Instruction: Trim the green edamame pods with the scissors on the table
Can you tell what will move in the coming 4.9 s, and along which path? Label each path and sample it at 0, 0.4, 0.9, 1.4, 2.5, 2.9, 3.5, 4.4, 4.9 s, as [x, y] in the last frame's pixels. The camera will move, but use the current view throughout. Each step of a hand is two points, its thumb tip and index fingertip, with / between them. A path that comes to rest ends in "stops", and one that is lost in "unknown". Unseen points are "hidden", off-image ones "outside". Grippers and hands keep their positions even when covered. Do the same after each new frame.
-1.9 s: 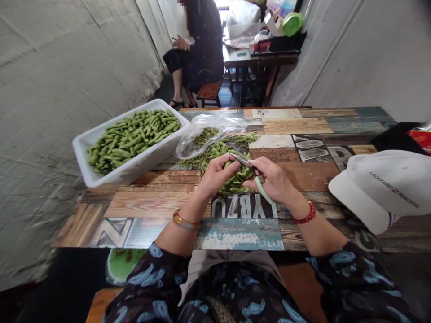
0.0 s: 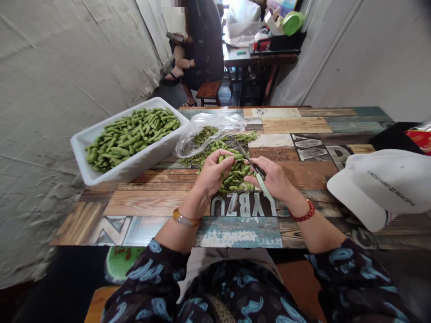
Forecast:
handful of green edamame pods: [222, 160] [212, 161] [223, 170] [220, 160] [221, 160] [218, 160] [223, 165] [205, 160] [223, 164]
left hand: [236, 159]/[231, 158] [219, 150]/[213, 153] [229, 169]/[230, 168] [236, 161]/[230, 161] [238, 160]/[230, 162] [234, 157]/[227, 158] [241, 161]/[232, 162] [213, 151]/[210, 146] [229, 166]/[229, 163]
right hand: [243, 180]/[245, 165] [248, 172]/[249, 160] [247, 174]/[247, 161] [244, 179]/[245, 163] [245, 177]/[246, 163] [243, 180]/[245, 162] [242, 180]/[243, 165] [246, 174]/[248, 161] [245, 175]/[247, 161]

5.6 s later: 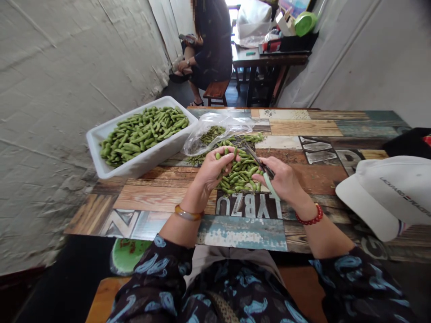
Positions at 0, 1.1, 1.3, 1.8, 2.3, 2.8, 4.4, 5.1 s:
handful of green edamame pods: [222, 156] [231, 162] [231, 163] [224, 160] [225, 165] [231, 167] hidden hidden
left hand: [238, 155]/[235, 154] [249, 166]/[247, 165] [249, 167]/[247, 166] [241, 156]/[239, 155] [240, 154]/[234, 160] [249, 160]/[242, 163] unknown
right hand: [252, 176]/[254, 163] [248, 185]/[249, 165] [248, 184]/[250, 168] [250, 177]/[253, 161] [247, 184]/[249, 165] [247, 182]/[250, 165] [255, 173]/[256, 164] [257, 169]/[258, 160]

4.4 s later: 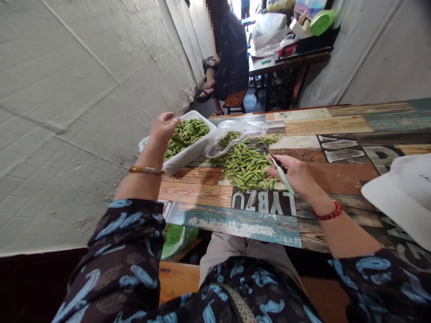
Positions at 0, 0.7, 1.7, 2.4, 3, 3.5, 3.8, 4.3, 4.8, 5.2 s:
scissors with pale green handles: [278, 168] [282, 167] [271, 170] [267, 171] [274, 166] [269, 167] [268, 168] [275, 167] [280, 164] [279, 166]
right hand: [266, 169]/[268, 162] [268, 165]/[271, 158] [260, 181]/[261, 164] [260, 179]/[259, 166] [263, 169]/[266, 156] [259, 176]/[260, 159] [259, 177]/[259, 160] [264, 172]/[266, 159] [268, 166]/[270, 154] [267, 168]/[269, 155]

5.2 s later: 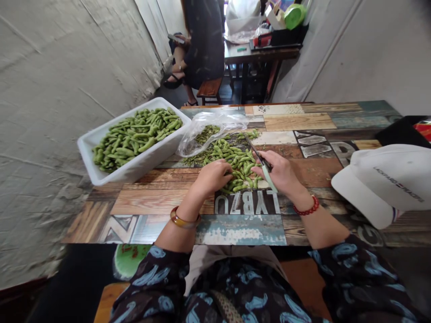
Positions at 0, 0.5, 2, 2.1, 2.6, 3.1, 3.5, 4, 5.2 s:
scissors with pale green handles: [263, 166] [255, 170] [254, 171] [254, 171] [254, 171] [259, 168] [256, 164] [254, 164] [275, 234]
handful of green edamame pods: [223, 164] [222, 161] [224, 163] [224, 162] [225, 164] [221, 161] hidden hidden [221, 219]
left hand: [230, 176]/[231, 176] [237, 163]/[232, 164] [238, 160]/[233, 161] [239, 161]/[233, 162] [239, 161]/[233, 162] [226, 155]/[223, 154] [238, 170]/[242, 173] [239, 177]/[241, 178] [239, 232]/[236, 221]
right hand: [251, 169]/[252, 154] [245, 182]/[244, 163] [244, 181]/[243, 161] [244, 181]/[243, 162] [244, 181]/[244, 164] [248, 172]/[249, 158] [248, 171]/[249, 152] [247, 167]/[248, 153] [252, 250]/[252, 210]

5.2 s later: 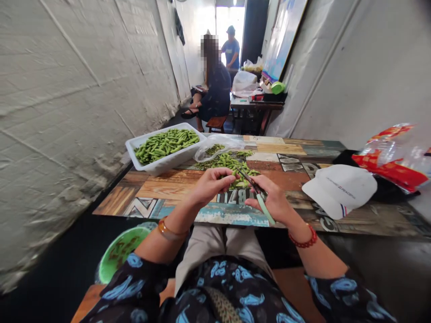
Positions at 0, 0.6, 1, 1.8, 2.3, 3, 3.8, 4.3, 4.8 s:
scissors with pale green handles: [257, 193] [245, 206] [247, 202] [243, 205] [248, 203] [251, 203] [261, 194] [262, 195] [255, 202]
handful of green edamame pods: [229, 178] [226, 190] [217, 188] [223, 188] [231, 186] [233, 187] [223, 184] [230, 184] [228, 189]
left hand: [238, 180]/[236, 183] [236, 192]/[235, 200] [225, 188]/[225, 190] [230, 190]/[229, 187] [236, 188]/[236, 184] [238, 189]/[239, 186] [227, 184]/[227, 185] [230, 187]/[231, 188] [236, 188]/[234, 187]
right hand: [244, 202]/[245, 181] [233, 212]/[233, 198] [236, 207]/[237, 196] [232, 214]/[231, 197] [241, 210]/[235, 198] [242, 210]/[238, 201] [260, 191]/[251, 190] [259, 191]/[251, 190] [247, 207]/[244, 196]

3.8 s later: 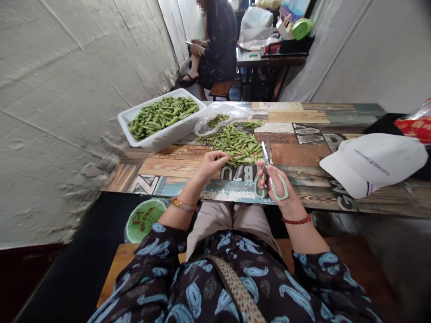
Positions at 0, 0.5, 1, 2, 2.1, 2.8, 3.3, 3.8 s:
scissors with pale green handles: [268, 170] [270, 171] [261, 180] [250, 186] stops
handful of green edamame pods: [224, 160] [233, 159] [229, 166] [228, 170] [228, 170] [225, 169] stops
left hand: [229, 159]/[230, 160] [233, 162]/[234, 163] [239, 164]/[236, 163] [239, 171]/[236, 174] [238, 171]/[235, 173] [236, 167]/[234, 166] stops
right hand: [267, 167]/[257, 166] [266, 167]/[257, 165] [251, 186]/[248, 173] [239, 191]/[240, 186] [239, 191]/[240, 183] [241, 193]/[237, 182] [240, 192]/[237, 181] [238, 191]/[236, 182]

